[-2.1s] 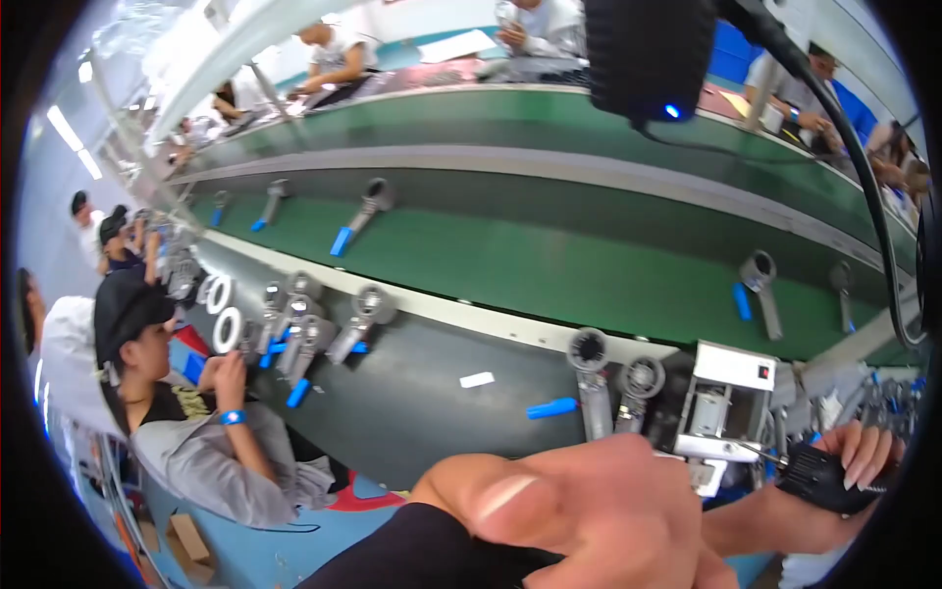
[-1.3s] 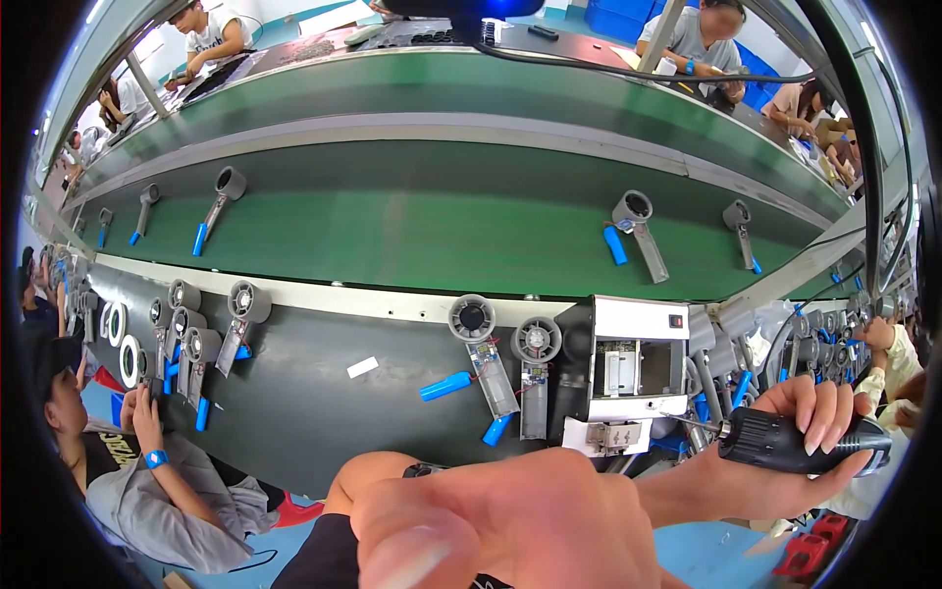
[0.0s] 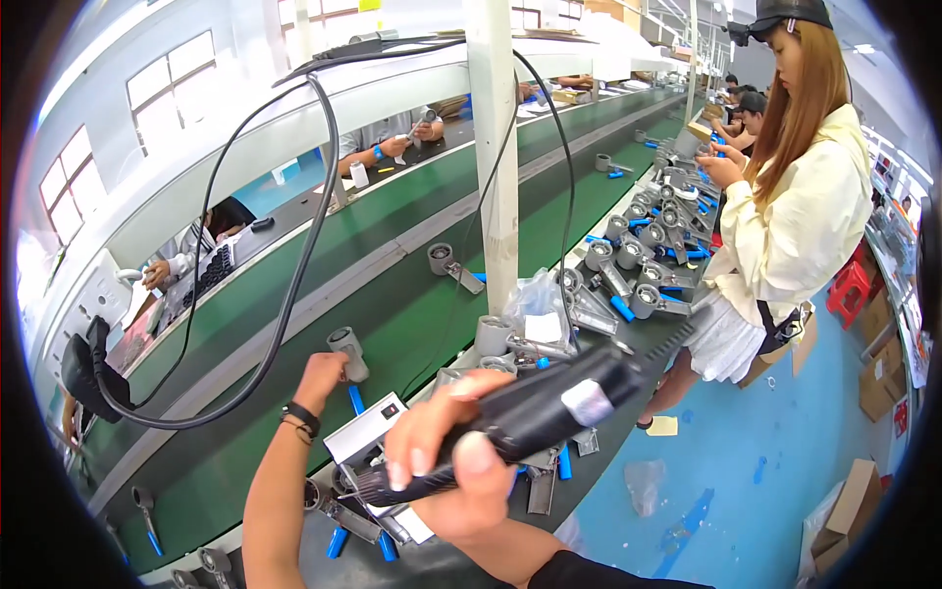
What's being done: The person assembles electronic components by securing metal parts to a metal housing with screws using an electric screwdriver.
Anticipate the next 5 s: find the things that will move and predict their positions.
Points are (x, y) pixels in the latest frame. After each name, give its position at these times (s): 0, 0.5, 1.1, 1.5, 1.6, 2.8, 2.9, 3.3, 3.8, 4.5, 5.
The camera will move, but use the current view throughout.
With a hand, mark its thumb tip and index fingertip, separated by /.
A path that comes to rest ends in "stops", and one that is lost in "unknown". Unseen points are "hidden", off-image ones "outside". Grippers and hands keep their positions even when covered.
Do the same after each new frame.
black electric screwdriver: (508, 424) (299, 437) (284, 484) (302, 475) (306, 469) (296, 465) (295, 469) (297, 478) (292, 484) (289, 486) (345, 562)
gray fan housing with blue battery: (344, 361) (194, 416) (190, 475) (214, 496) (215, 484) (202, 453) (199, 452) (200, 454) (198, 454) (185, 471) (311, 486)
left hand: (344, 357)/(348, 371) (194, 432)/(208, 431) (208, 496)/(208, 494) (255, 527)/(236, 489) (257, 529)/(239, 495) (210, 481)/(209, 467) (206, 481)/(206, 471) (205, 482)/(206, 475) (206, 477)/(210, 468) (191, 485)/(195, 462) (307, 501)/(302, 494)
right hand: (480, 445)/(459, 381) (252, 482)/(256, 434) (253, 517)/(252, 485) (267, 492)/(274, 466) (272, 484)/(281, 459) (264, 488)/(263, 453) (263, 492)/(261, 460) (266, 497)/(259, 470) (262, 499)/(252, 477) (263, 505)/(261, 473) outside/(366, 540)

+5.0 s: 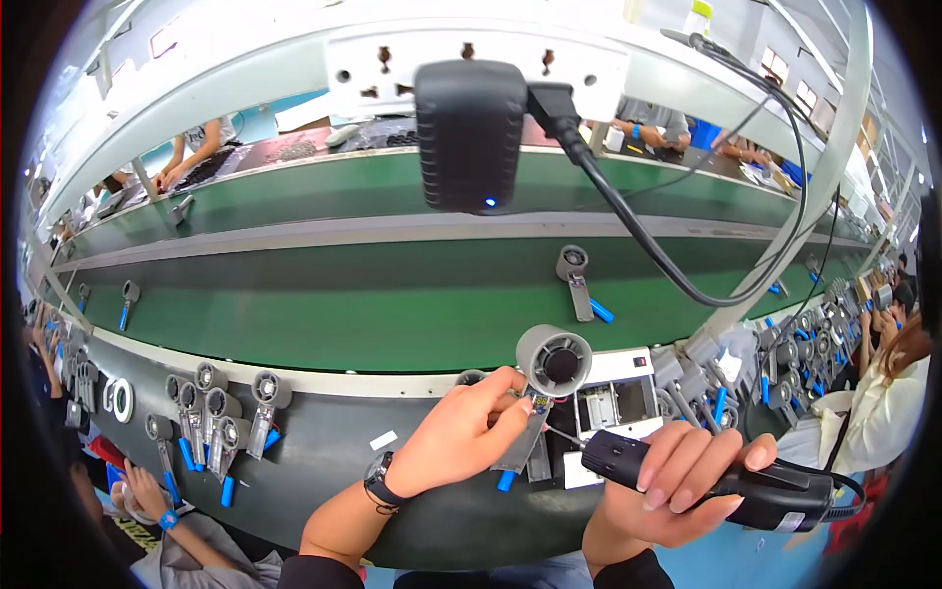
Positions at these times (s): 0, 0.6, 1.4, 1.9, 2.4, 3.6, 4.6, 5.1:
black electric screwdriver: (706, 479) (680, 487) (678, 483) (719, 471) (748, 429) (772, 428) (726, 490) (703, 498)
gray fan housing with blue battery: (540, 395) (543, 401) (542, 397) (503, 355) (518, 369) (407, 313) stops
gray fan housing with blue battery: (575, 278) (575, 278) (575, 278) (575, 278) (575, 278) (470, 285) (449, 333) (470, 348)
left hand: (526, 408)/(517, 398) (534, 420)/(522, 404) (534, 412)/(524, 403) (491, 361)/(499, 357) (498, 378)/(515, 364) (458, 287)/(455, 297) (415, 334)/(430, 322) (422, 344)/(440, 340)
right hand: (738, 503)/(751, 454) (671, 530)/(713, 465) (649, 501)/(683, 461) (728, 498)/(748, 443) (786, 422)/(786, 394) (806, 420)/(805, 396) (738, 489)/(742, 469) (681, 503)/(700, 475)

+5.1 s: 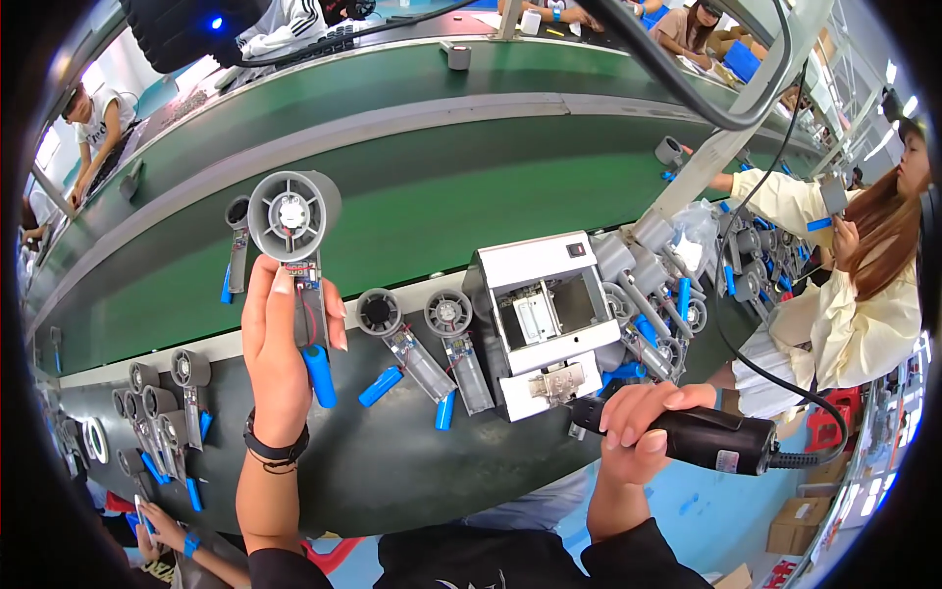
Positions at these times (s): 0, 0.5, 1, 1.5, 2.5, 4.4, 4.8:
black electric screwdriver: (684, 433) (673, 428) (640, 319) (696, 390) (653, 479) (600, 514) (697, 479)
gray fan housing with blue battery: (300, 265) (306, 271) (334, 293) (408, 328) (477, 395) (464, 382) (369, 300)
left hand: (281, 271)/(306, 261) (284, 276)/(309, 268) (308, 295)/(345, 279) (387, 334)/(416, 331) (454, 401)/(478, 388) (476, 415)/(464, 373) (404, 328)/(383, 300)
right hand: (657, 444)/(676, 399) (631, 441)/(663, 397) (561, 348)/(584, 309) (686, 411)/(690, 353) (675, 535)/(698, 473) (582, 548)/(625, 501) (723, 512)/(752, 453)

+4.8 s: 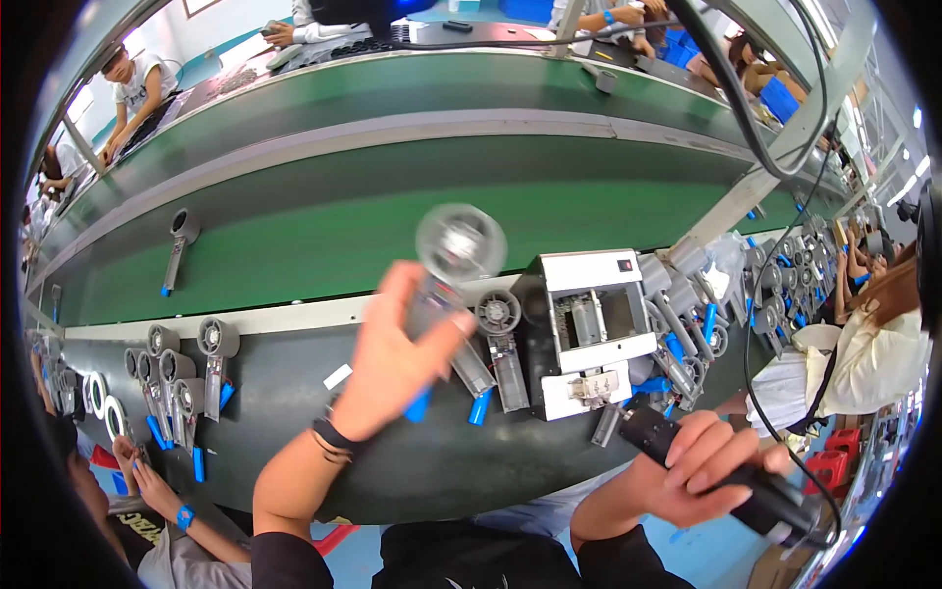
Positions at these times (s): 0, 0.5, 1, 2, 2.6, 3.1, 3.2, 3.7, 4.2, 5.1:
black electric screwdriver: (724, 474) (710, 449) (692, 360) (718, 397) (709, 413) (716, 412) (709, 409) (706, 341) (722, 421) (726, 398)
gray fan housing with blue battery: (442, 287) (339, 213) (355, 229) (369, 242) (333, 194) (342, 207) (344, 209) (410, 234) stops
left hand: (466, 319)/(445, 291) (358, 234)/(346, 229) (378, 249)/(362, 234) (389, 268)/(375, 242) (344, 212)/(336, 211) (336, 223)/(319, 209) (332, 219)/(319, 212) (452, 315)/(444, 304) (531, 401)/(537, 387) (533, 420)/(543, 410)
right hand: (746, 503)/(772, 452) (686, 463)/(706, 413) (628, 383)/(651, 338) (704, 410)/(701, 366) (658, 433)/(684, 382) (657, 443)/(687, 384) (652, 433)/(676, 378) (660, 366)/(656, 331) (699, 440)/(700, 392) (677, 418)/(683, 368)

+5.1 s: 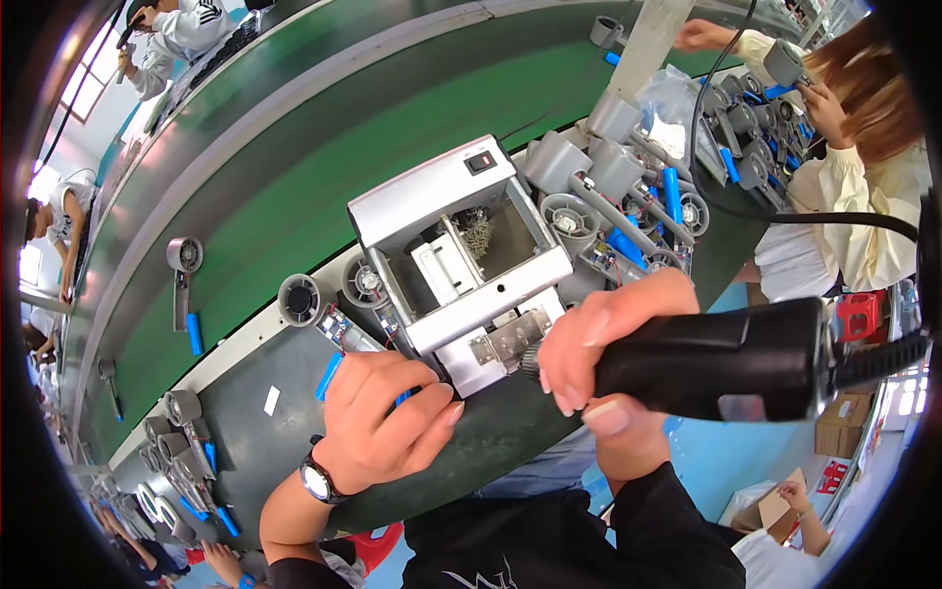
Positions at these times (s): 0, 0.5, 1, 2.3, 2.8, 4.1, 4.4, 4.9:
black electric screwdriver: (692, 365) (699, 380) (666, 241) (681, 401) (666, 388) (760, 401) (703, 420) (663, 360)
left hand: (446, 403)/(443, 394) (458, 406)/(454, 399) (458, 407)/(453, 400) (504, 442)/(509, 430) (500, 399)/(504, 380) (501, 453)/(476, 457) (519, 457)/(488, 459) (520, 458)/(490, 458)
right hand: (585, 427)/(608, 312) (563, 441)/(601, 328) (542, 311)/(553, 244) (652, 419)/(657, 367) (637, 397)/(644, 355) (767, 443)/(756, 354) (671, 456)/(678, 366) (524, 397)/(565, 316)

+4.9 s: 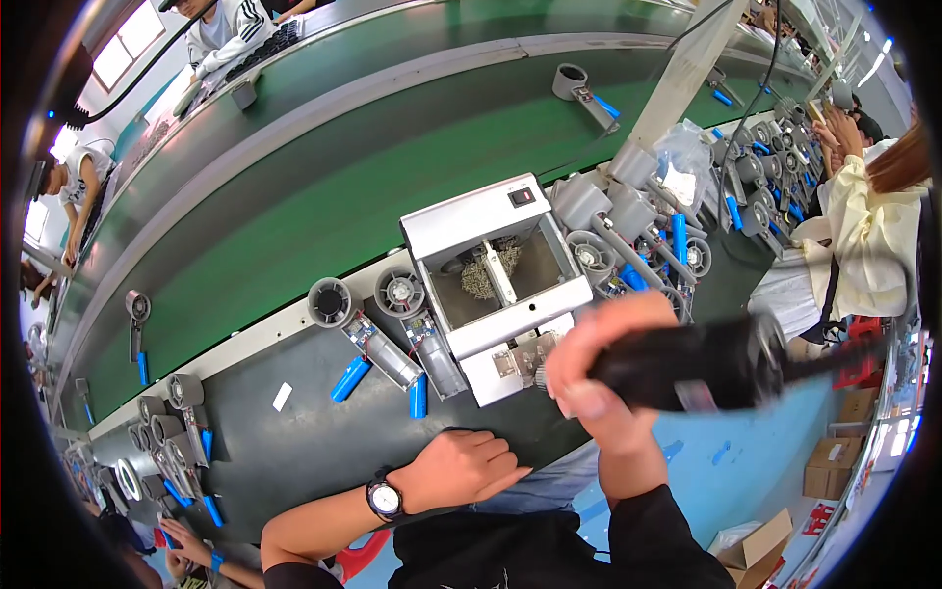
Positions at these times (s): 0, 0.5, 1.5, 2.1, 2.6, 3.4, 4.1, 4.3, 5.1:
black electric screwdriver: (670, 368) (691, 384) (620, 268) (664, 401) (668, 337) (681, 403) (677, 422) (680, 415) (780, 524)
gray fan housing with blue battery: (580, 93) (580, 93) (580, 93) (580, 93) (580, 93) (580, 93) (461, 126) (462, 131) (219, 202)
left hand: (523, 472)/(494, 471) (522, 471)/(496, 470) (518, 468)/(491, 466) (513, 402)/(511, 389) (512, 400)/(513, 387) (506, 424)/(499, 413) (455, 143)/(451, 163) (463, 135)/(462, 149) (259, 211)/(260, 187)
right hand: (554, 396)/(592, 330) (611, 424)/(629, 334) (519, 319)/(532, 268) (541, 413)/(579, 361) (583, 363)/(609, 312) (720, 405)/(704, 367) (664, 434)/(654, 402) (666, 423)/(659, 392) (807, 551)/(814, 462)

